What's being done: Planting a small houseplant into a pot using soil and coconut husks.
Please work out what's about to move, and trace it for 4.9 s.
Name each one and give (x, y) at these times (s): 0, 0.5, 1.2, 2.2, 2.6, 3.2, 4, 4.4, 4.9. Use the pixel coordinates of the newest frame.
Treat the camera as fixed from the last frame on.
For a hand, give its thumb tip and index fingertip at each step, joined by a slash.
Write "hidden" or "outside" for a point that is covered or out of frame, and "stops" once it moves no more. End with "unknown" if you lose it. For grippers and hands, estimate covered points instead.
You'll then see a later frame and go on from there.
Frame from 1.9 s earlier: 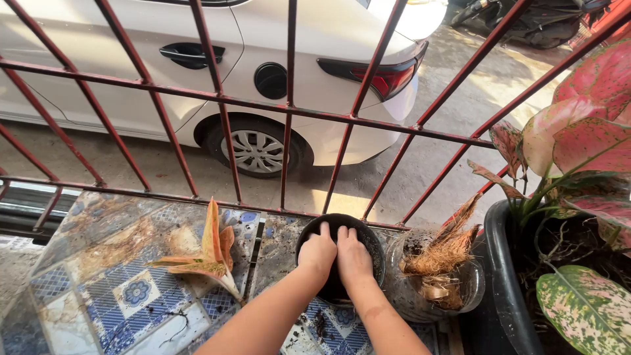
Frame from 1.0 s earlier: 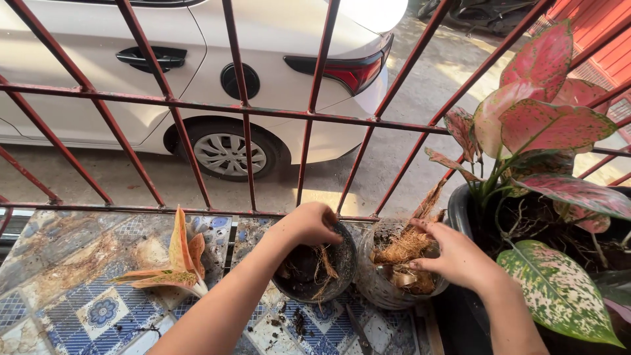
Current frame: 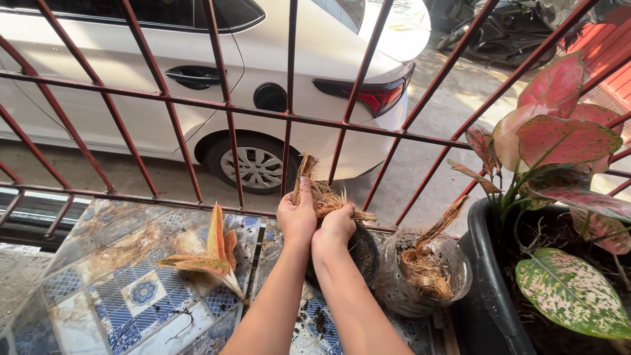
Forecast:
coconut husk piece: (317, 197) (295, 199) (264, 205) (203, 165) (237, 153) (349, 195) (314, 260) (315, 250) (315, 236)
coconut husk piece: hidden hidden hidden (304, 287) (447, 254) (436, 268) stops
left hand: (305, 178)/(307, 193) (268, 169)/(282, 201) (238, 180)/(248, 213) (193, 146)/(194, 182) (218, 137)/(237, 139) (339, 204)/(347, 201) (326, 189)/(328, 208) (316, 179)/(314, 199) (305, 177)/(303, 198)
right hand: (355, 199)/(336, 203) (340, 199)/(322, 204) (311, 206)/(300, 220) (303, 276)/(303, 260) (424, 244)/(441, 235) (368, 194)/(370, 172) (319, 231)/(320, 226) (315, 230)/(322, 242) (323, 249)/(334, 253)

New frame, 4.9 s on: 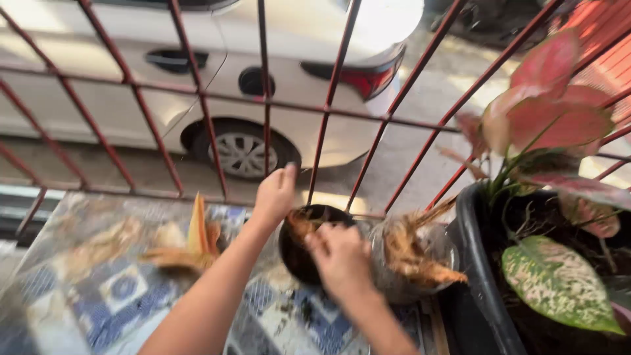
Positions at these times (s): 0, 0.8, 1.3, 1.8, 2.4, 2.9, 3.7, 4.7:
coconut husk piece: (301, 225) (317, 227) (339, 239) (332, 242) (332, 250) (361, 249) stops
plant with green speckled leaves: (550, 276) (550, 276) (550, 276) (550, 276) (550, 276) (550, 276) (550, 276) (535, 243)
left hand: (289, 164)/(288, 185) (320, 204)/(295, 186) (327, 250)/(331, 217) (318, 260)/(317, 258) (319, 246)/(329, 235) (459, 228)/(458, 202) (498, 309)/(496, 293) (537, 278)/(532, 271)
right hand: (308, 238)/(320, 241) (326, 258)/(325, 239) (345, 275)/(335, 267) (340, 275)/(331, 269) (348, 259)/(337, 252) (559, 236)/(538, 221) (542, 327)/(534, 287) (561, 339)/(534, 290)

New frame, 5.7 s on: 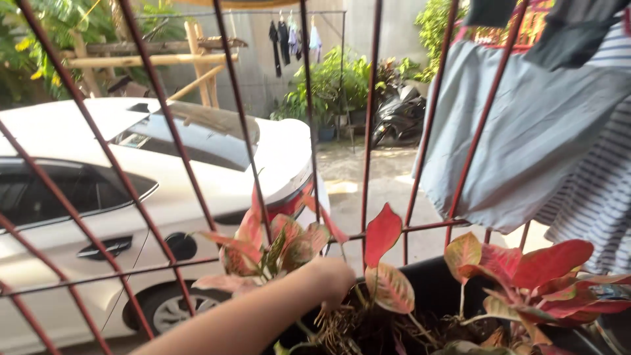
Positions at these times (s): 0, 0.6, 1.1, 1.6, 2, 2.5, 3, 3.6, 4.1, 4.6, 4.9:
plant with green speckled leaves: (330, 306) (337, 269) (333, 282) (321, 322) outside outside (316, 270) (331, 269) (322, 295) (343, 315) (358, 308)
cutting with small pink-veined leaf: (390, 288) (390, 288) (390, 288) (390, 288) (390, 291) (391, 289) (421, 270) (407, 285) stops
left hand: (326, 309)/(333, 300) (375, 315)/(363, 309) (362, 307)/(365, 300) (337, 300)/(340, 296) outside outside (322, 315)/(313, 304) (340, 306)/(337, 303) (337, 319)/(329, 314) (338, 328)/(331, 318) (348, 328)/(344, 322)

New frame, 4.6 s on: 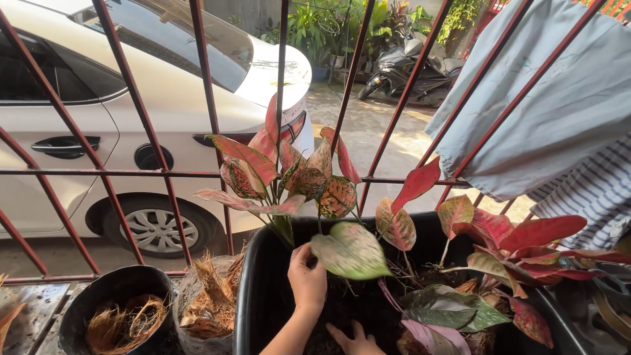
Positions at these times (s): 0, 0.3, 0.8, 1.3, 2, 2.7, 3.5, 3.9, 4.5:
plant with green speckled leaves: (340, 242) (359, 237) (369, 237) (366, 222) (346, 209) (345, 205) (338, 212) (341, 201) (346, 210)
plant with pink and dark green leaves: (441, 318) (441, 318) (441, 318) (441, 318) (441, 318) (441, 318) (443, 187) (415, 172) (384, 174)
left hand: (324, 252)/(317, 243) (335, 253)/(331, 248) (352, 264)/(342, 242) (343, 256)/(334, 241) (333, 249)/(316, 239) (334, 251)/(311, 243) (332, 252)/(314, 244) (333, 249)/(321, 248) (331, 260)/(309, 245)
right hand: outside/(330, 325) (332, 354)/(330, 329) (331, 351)/(327, 328) outside/(329, 333) (328, 349)/(335, 316) (388, 268)/(376, 271) (407, 222)/(411, 217) (382, 219)/(386, 214) (386, 264)/(390, 256)

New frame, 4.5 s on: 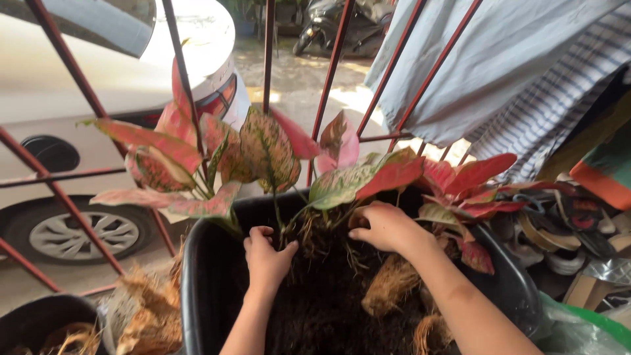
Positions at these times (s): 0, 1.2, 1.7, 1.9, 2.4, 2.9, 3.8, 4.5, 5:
handful of dark soil: hidden hidden hidden hidden (313, 314) (298, 310) (316, 273) (102, 270) (82, 329)
left hand: (292, 243)/(266, 232) (258, 350)/(274, 269) outside unknown
right hand: (350, 240)/(353, 229) (326, 317)/(335, 294) (304, 350)/(343, 337) (299, 342)/(327, 354) (317, 290)/(301, 308) (314, 268)/(335, 272) (315, 231)/(290, 260) (94, 222)/(61, 260) (77, 307)/(69, 323)

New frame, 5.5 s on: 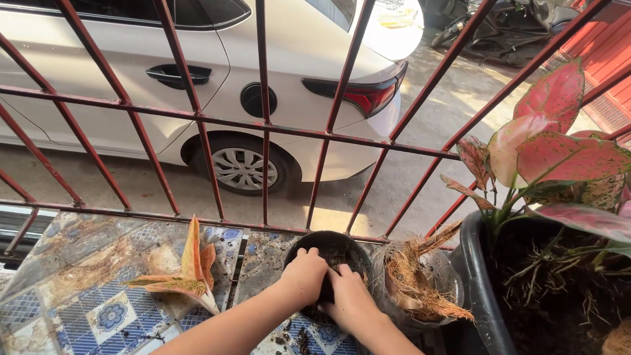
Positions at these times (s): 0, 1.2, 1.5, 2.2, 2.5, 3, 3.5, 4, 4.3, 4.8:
handful of dark soil: (330, 271) (330, 286) (328, 282) (323, 279) stops
handful of dark soil: hidden hidden hidden hidden hidden hidden (530, 337) outside outside (573, 335)
left hand: (314, 286)/(316, 277) (311, 285)/(316, 282) (310, 292)/(314, 280) (543, 339)/(535, 314) outside/(507, 340) outside/(471, 343) outside/(484, 343) outside outside/(476, 346) outside/(535, 293)
right hand: (325, 309)/(326, 273) (348, 286)/(340, 279) (339, 293)/(337, 288) (553, 335)/(537, 313) (524, 349)/(526, 310) outside/(499, 324) outside/(531, 350) outside/(519, 341) (516, 331)/outside (573, 294)/(538, 311)

